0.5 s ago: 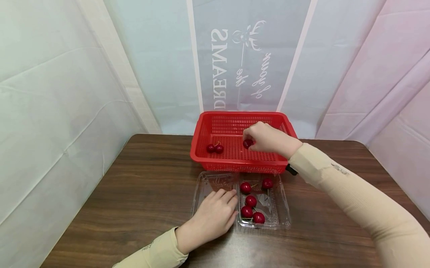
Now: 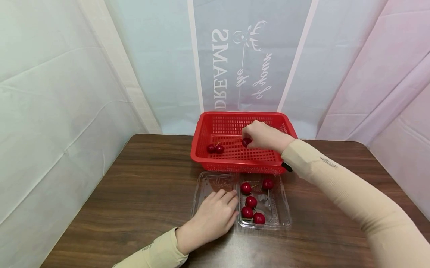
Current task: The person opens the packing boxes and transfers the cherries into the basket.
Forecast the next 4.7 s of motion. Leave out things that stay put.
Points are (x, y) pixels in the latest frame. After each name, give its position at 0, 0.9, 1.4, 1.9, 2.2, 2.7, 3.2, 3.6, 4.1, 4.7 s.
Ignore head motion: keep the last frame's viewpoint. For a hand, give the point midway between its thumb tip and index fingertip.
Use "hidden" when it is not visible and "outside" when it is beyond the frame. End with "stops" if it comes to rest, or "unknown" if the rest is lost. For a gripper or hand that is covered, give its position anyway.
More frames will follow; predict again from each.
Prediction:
dark red cherry: (247, 141) (237, 137) (235, 138) (232, 138) (229, 139) (228, 143) (228, 146) stops
right hand: (249, 145) (240, 140) (238, 139) (236, 139) (233, 141) (232, 144) (231, 147) stops

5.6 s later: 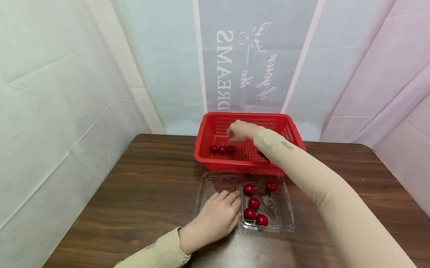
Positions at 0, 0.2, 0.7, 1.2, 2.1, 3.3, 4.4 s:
right hand: (233, 143) (234, 142) (238, 145) (243, 148) (255, 157) (264, 179) (261, 192)

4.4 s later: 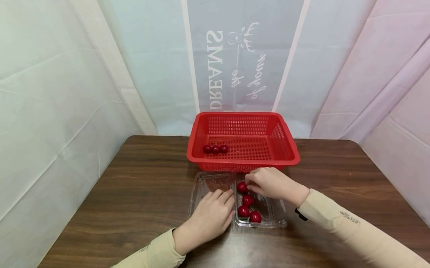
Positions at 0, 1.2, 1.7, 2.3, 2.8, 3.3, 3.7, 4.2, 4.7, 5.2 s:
right hand: (253, 190) (244, 190) (244, 190) (244, 192) (244, 194) (247, 195) (247, 194) (250, 195) (251, 193) (253, 193)

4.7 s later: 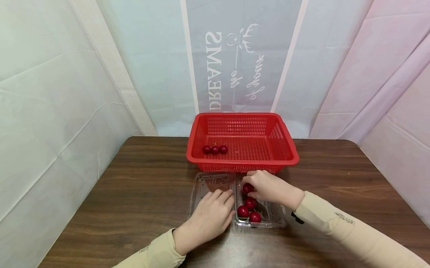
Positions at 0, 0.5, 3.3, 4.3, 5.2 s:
dark red cherry: (248, 188) (250, 188) (253, 167) (247, 155) (244, 144)
right hand: (250, 193) (252, 193) (255, 170) (248, 159) (246, 148)

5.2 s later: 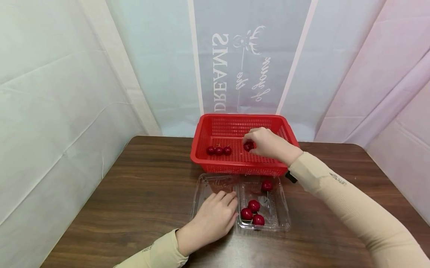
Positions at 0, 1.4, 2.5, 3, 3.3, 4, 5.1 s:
dark red cherry: (249, 146) (244, 139) (240, 139) (239, 141) (238, 144) (237, 147) (235, 150)
right hand: (250, 149) (245, 143) (243, 140) (241, 143) (240, 145) (239, 148) (237, 151)

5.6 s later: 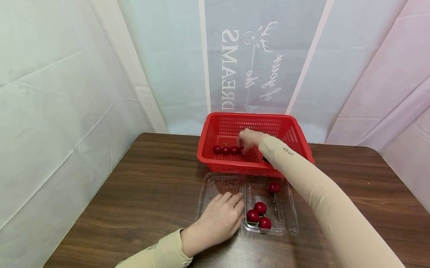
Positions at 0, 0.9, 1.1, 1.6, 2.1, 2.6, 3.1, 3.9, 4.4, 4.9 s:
right hand: (244, 151) (242, 149) (242, 148) (247, 144) (249, 142) (253, 145) (255, 152) (263, 166) (268, 172) (272, 181)

